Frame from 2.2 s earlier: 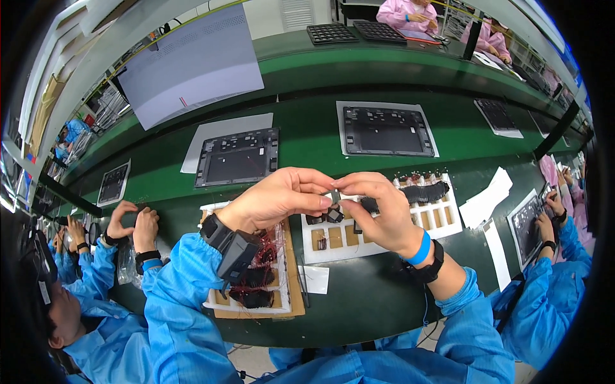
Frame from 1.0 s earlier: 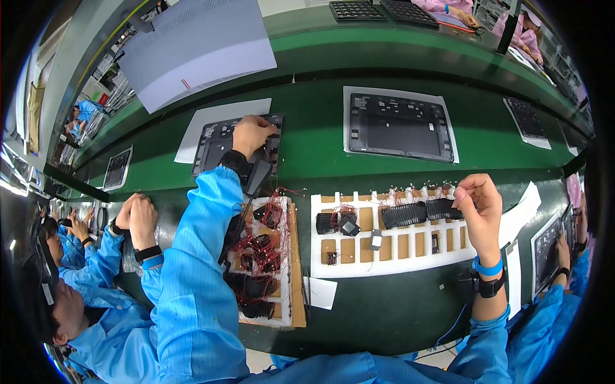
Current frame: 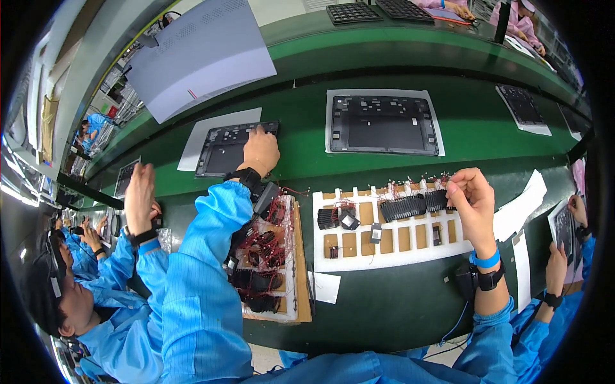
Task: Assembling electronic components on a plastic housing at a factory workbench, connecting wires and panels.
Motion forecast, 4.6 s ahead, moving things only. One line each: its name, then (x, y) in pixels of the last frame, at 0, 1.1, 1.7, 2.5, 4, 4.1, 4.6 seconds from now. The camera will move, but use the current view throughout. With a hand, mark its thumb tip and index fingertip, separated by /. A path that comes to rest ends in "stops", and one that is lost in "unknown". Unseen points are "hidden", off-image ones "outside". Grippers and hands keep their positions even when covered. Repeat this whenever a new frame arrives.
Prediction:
small black speaker module with wires: (350, 222) (350, 222) (344, 215) (383, 120) (366, 121) (366, 121) (356, 124)
left hand: (273, 142)/(266, 142) (248, 132)/(250, 122) (342, 217)/(346, 193) (385, 119)/(377, 119) (349, 129)/(362, 118) (348, 128)/(361, 117) (341, 124)/(355, 118)
right hand: (450, 185)/(451, 182) (434, 200)/(436, 194) (355, 221)/(355, 207) (395, 125)/(404, 132) (369, 125)/(374, 127) (368, 124)/(373, 126) (362, 125)/(367, 129)

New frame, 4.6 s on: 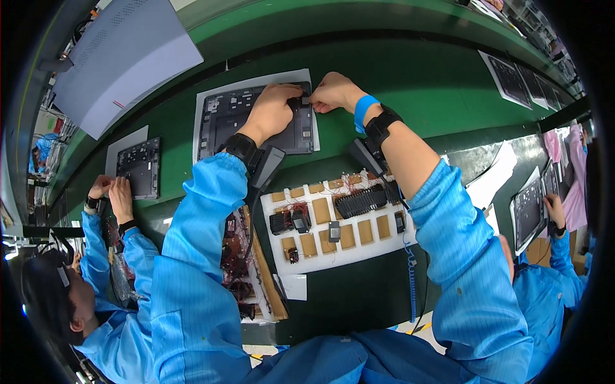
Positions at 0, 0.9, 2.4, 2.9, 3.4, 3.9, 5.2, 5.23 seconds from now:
small black speaker module with wires: (301, 100) (284, 103) hidden hidden hidden hidden hidden hidden
small black speaker module with wires: hidden hidden hidden hidden (224, 211) (209, 147) (227, 150) (226, 150)
left hand: (284, 103)/(299, 92) (282, 112)/(285, 94) (165, 234)/(163, 225) (197, 224)/(183, 210) (151, 201)/(156, 199) (196, 155)/(204, 147) (219, 145)/(214, 150) (219, 146)/(214, 151)
right hand: (308, 100)/(314, 102) (291, 107)/(298, 106) (213, 233)/(218, 223) (216, 226)/(221, 219) (218, 210)/(225, 205) (208, 149)/(213, 143) (230, 147)/(235, 149) (229, 148)/(234, 149)

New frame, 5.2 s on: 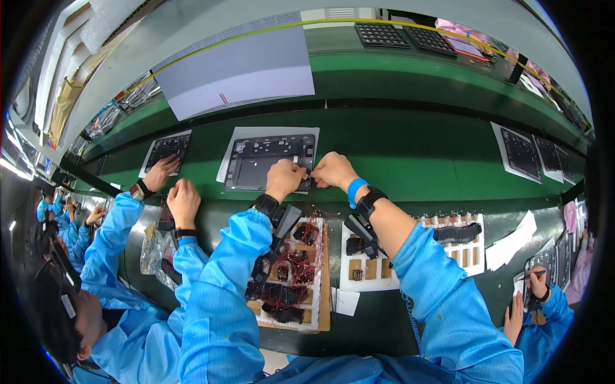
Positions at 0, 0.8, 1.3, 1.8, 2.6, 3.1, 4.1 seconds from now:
small black speaker module with wires: (307, 176) (296, 178) (290, 178) (278, 178) hidden hidden hidden
small black speaker module with wires: hidden hidden hidden hidden (394, 261) (398, 259) (428, 287)
left hand: (302, 170)/(295, 173) (293, 172)/(291, 176) (284, 178)/(284, 177) (265, 179)/(273, 170) (379, 257)/(381, 243) (394, 265)/(394, 254) (432, 288)/(430, 305)
right hand: (313, 174)/(316, 177) (302, 175)/(305, 178) (298, 178)/(297, 177) (291, 169)/(295, 172) (436, 217)/(429, 218) (427, 256)/(421, 255) (410, 283)/(422, 287)

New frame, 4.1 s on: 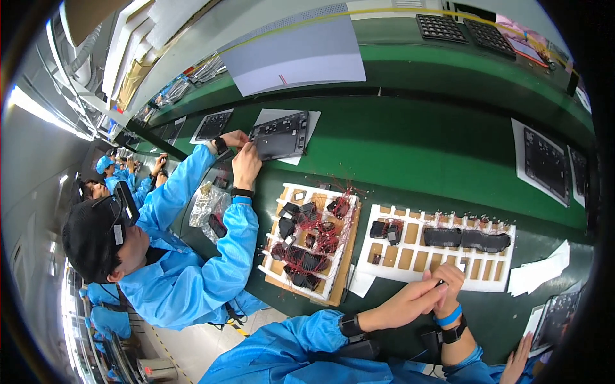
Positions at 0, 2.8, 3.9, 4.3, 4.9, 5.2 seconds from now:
small black speaker module with wires: (439, 283) (415, 272) (427, 261) (479, 254) (445, 153) (465, 138)
black plastic tablet housing: (545, 163) (545, 163) (545, 163) (545, 163) (489, 141) (479, 135)
white protective sheet: (520, 158) (520, 158) (520, 158) (520, 158) (448, 132) (440, 120)
left hand: (441, 285)/(436, 304) (209, 192)/(211, 193) (308, 341)/(317, 330) (479, 261)/(473, 251) (449, 156)/(448, 151) (468, 144)/(464, 138)
right hand: (426, 276)/(436, 284) (405, 271)/(407, 264) (433, 267)/(429, 252) (482, 262)/(470, 252) (519, 164)/(522, 159) (517, 160)/(521, 157)

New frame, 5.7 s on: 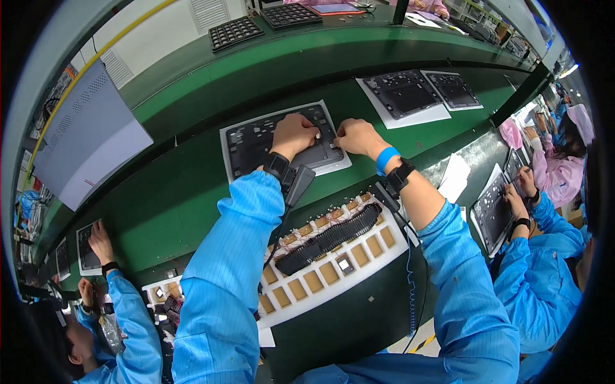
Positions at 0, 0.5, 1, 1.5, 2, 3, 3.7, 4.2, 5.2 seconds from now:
small black speaker module with wires: (316, 137) (316, 124) (309, 125) hidden hidden hidden hidden hidden hidden
black plastic tablet housing: (281, 144) (255, 149) stops
white protective sheet: (228, 161) (203, 169) stops
left hand: (314, 132)/(309, 133) (313, 118)/(308, 120) (303, 121)/(301, 120) (295, 143)/(302, 122) (206, 238)/(212, 228) (168, 282)/(163, 279) (163, 320)/(155, 316) (215, 349)/(204, 341) (231, 365)/(223, 360)
right hand: (338, 139)/(341, 136) (324, 132)/(328, 133) (314, 133)/(320, 136) (305, 130)/(314, 136) (325, 183)/(319, 186) (248, 310)/(248, 303) (214, 309)/(209, 303) (232, 341)/(230, 333) (239, 362)/(236, 356)

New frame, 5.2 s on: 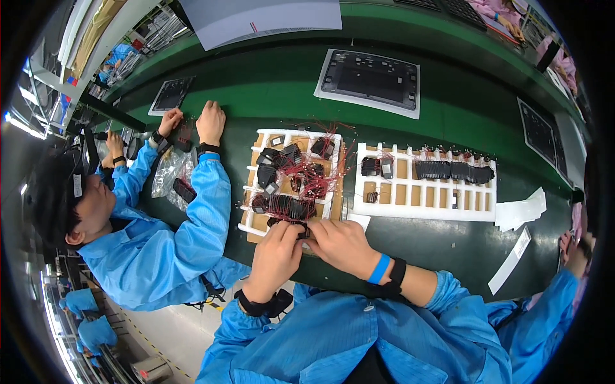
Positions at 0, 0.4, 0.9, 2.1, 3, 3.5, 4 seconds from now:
small black speaker module with wires: (304, 231) (350, 202) (448, 147) (384, 92) (375, 96) (367, 99) hidden
left hand: (299, 243)/(299, 231) (314, 223)/(314, 214) (449, 151)/(435, 157) (382, 100)/(372, 102) (375, 101)/(365, 95) (369, 99)/(331, 77) (318, 126)/(305, 130)
right hand: (312, 242)/(316, 233) (361, 201)/(351, 199) (450, 173)/(454, 163) (391, 85)/(391, 82) (384, 97)/(381, 93) (397, 95)/(395, 91) (447, 195)/(444, 195)

